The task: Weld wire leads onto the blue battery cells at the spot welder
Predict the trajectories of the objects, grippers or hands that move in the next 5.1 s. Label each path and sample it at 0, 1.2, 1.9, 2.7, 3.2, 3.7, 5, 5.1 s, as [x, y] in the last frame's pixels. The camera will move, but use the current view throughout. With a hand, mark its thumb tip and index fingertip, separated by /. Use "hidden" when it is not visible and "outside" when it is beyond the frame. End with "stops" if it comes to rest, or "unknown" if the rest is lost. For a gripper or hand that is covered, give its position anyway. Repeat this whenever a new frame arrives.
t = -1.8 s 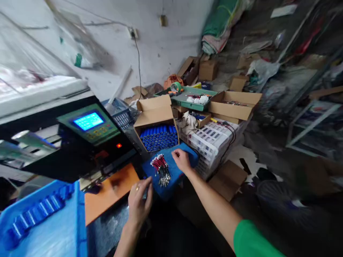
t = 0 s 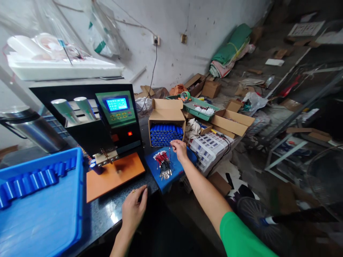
blue battery cell: [97, 168] [97, 168] [93, 182] [111, 175] stops
red and black wire lead: [170, 152] [138, 174] [134, 179] [123, 169] [118, 166] [117, 166] [121, 171] [123, 171]
left hand: [147, 191]/[147, 187] [138, 179]/[140, 176] [104, 179]/[96, 177] [119, 172]/[117, 169] [118, 173]/[116, 168] [118, 173]/[116, 167] [119, 173]/[117, 169] [119, 173]/[118, 170]
right hand: [171, 141]/[171, 143] [141, 165]/[142, 166] [132, 176]/[135, 178] [125, 164]/[126, 167] [115, 165]/[115, 168] [114, 165]/[114, 168] [123, 170]/[127, 175] [124, 168]/[128, 174]

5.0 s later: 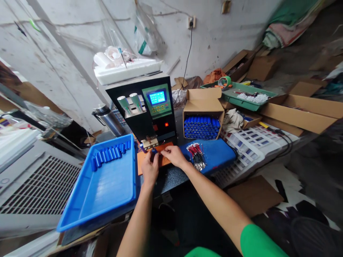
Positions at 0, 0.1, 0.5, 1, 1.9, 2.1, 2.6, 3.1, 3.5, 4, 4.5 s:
blue battery cell: [153, 153] [154, 154] [154, 153] [161, 154] [162, 156] [163, 156] [163, 154] [151, 158] [155, 155] stops
left hand: [158, 153]/[157, 150] [158, 153]/[157, 151] [157, 153]/[157, 151] [157, 164]/[157, 162] [159, 159]/[160, 161] [163, 157]/[163, 158] [159, 158]/[158, 155] [154, 156]/[151, 149] [159, 155]/[157, 151] [159, 153]/[158, 149] [158, 153]/[158, 148]
right hand: [161, 151]/[164, 156] [162, 150]/[165, 155] [161, 150]/[165, 156] [163, 147]/[166, 153] [163, 151]/[167, 155] [162, 154]/[164, 156] [166, 145]/[168, 150] [164, 146]/[168, 151] [161, 146]/[166, 151] [155, 145]/[157, 149] [154, 147]/[157, 151]

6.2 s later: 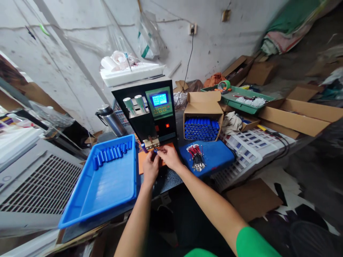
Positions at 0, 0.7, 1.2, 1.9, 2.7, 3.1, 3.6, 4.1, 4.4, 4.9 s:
blue battery cell: [154, 153] [204, 126] [210, 119] [207, 119] hidden hidden hidden hidden hidden hidden
red and black wire lead: [158, 150] [207, 130] hidden hidden hidden hidden hidden hidden hidden hidden
red and black wire lead: hidden hidden hidden hidden hidden [198, 142] [206, 135] [189, 147] [173, 160] [174, 166]
left hand: [160, 153]/[159, 150] [167, 166]/[168, 162] [166, 165]/[168, 161] [166, 166]/[167, 162] [167, 166]/[169, 164] [168, 165]/[169, 163] [168, 166]/[169, 164] [169, 164]/[169, 160] [168, 166]/[169, 164] [171, 173]/[170, 170]
right hand: [158, 151]/[157, 152] [206, 129]/[205, 125] [207, 120]/[209, 115] [206, 125]/[206, 117] [207, 126]/[211, 117] [200, 141]/[199, 143] [205, 129]/[206, 130] [187, 140]/[190, 140] [176, 151]/[178, 151] [177, 155]/[179, 157]

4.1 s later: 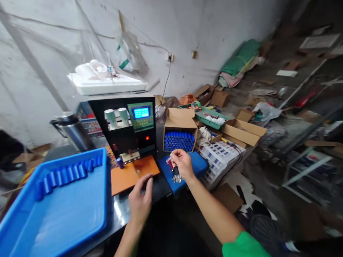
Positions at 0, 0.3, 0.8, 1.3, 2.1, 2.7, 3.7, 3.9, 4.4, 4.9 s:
blue battery cell: [120, 163] [120, 163] [120, 163] [120, 163] [124, 173] [133, 171] [133, 172] [133, 172] [133, 171] [136, 170]
red and black wire lead: [172, 161] [156, 176] [156, 183] [154, 186] [155, 187] [139, 164] [138, 165] [138, 165] [139, 164] [140, 169]
left hand: [152, 181]/[151, 176] [151, 183]/[151, 181] [154, 191]/[151, 188] [153, 186]/[152, 189] [133, 167]/[133, 168] [140, 171]/[139, 168] [139, 171]/[137, 168] [139, 171]/[138, 168] [139, 171]/[139, 168] [138, 171]/[135, 166]
right hand: [171, 154]/[172, 154] [159, 166]/[161, 166] [159, 171]/[161, 172] [155, 178]/[155, 179] [156, 183]/[157, 186] [140, 162]/[140, 165] [137, 164]/[136, 166] [137, 164]/[136, 166] [138, 164]/[138, 165] [141, 165]/[144, 170]

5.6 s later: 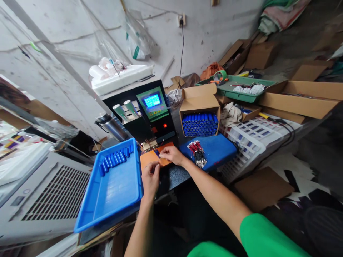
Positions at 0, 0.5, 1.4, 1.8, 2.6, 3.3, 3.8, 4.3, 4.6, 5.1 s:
blue battery cell: [157, 153] [158, 153] [154, 155] [154, 154] [154, 156] [155, 156] [154, 156] [155, 155] [162, 154] [201, 126]
red and black wire lead: [159, 160] [158, 159] [162, 150] [161, 150] [156, 150] [157, 151] [157, 151] [158, 151] [161, 156] [204, 130]
left hand: [159, 164]/[160, 164] [159, 162]/[158, 159] [160, 155]/[158, 153] [160, 154]/[159, 152] [158, 156]/[158, 152] [158, 155]/[159, 153] [158, 155]/[158, 153] [159, 155]/[159, 153] [161, 157]/[159, 154] [173, 163]/[174, 157]
right hand: [158, 155]/[161, 157] [160, 155]/[162, 156] [163, 147]/[166, 150] [162, 147]/[165, 150] [155, 150]/[157, 153] [155, 149]/[157, 152] [155, 149]/[157, 152] [155, 149]/[156, 151] [158, 153]/[159, 157] [202, 130]/[201, 125]

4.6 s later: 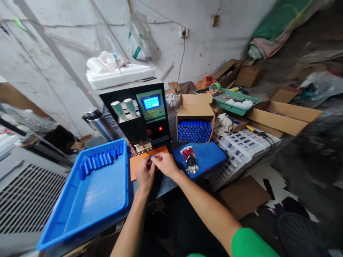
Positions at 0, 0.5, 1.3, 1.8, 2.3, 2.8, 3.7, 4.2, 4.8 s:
blue battery cell: [154, 158] [195, 133] [206, 123] hidden hidden hidden hidden hidden hidden
red and black wire lead: [153, 161] [198, 137] hidden hidden hidden hidden hidden hidden hidden
red and black wire lead: hidden hidden hidden hidden [188, 145] [192, 144] [170, 161] [152, 173] [147, 173]
left hand: [153, 162]/[151, 159] [165, 169]/[167, 163] [166, 170]/[167, 165] [167, 170]/[168, 166] [166, 171]/[167, 167] [166, 171]/[168, 167] [170, 169]/[170, 166] [154, 174]/[154, 181] [121, 177]/[122, 178]
right hand: [150, 158]/[151, 162] [196, 137]/[195, 132] [205, 125]/[205, 119] [206, 127]/[206, 120] [189, 144]/[189, 147] [190, 138]/[192, 141] [170, 150]/[172, 153] [154, 172]/[154, 171] [146, 169]/[149, 170]

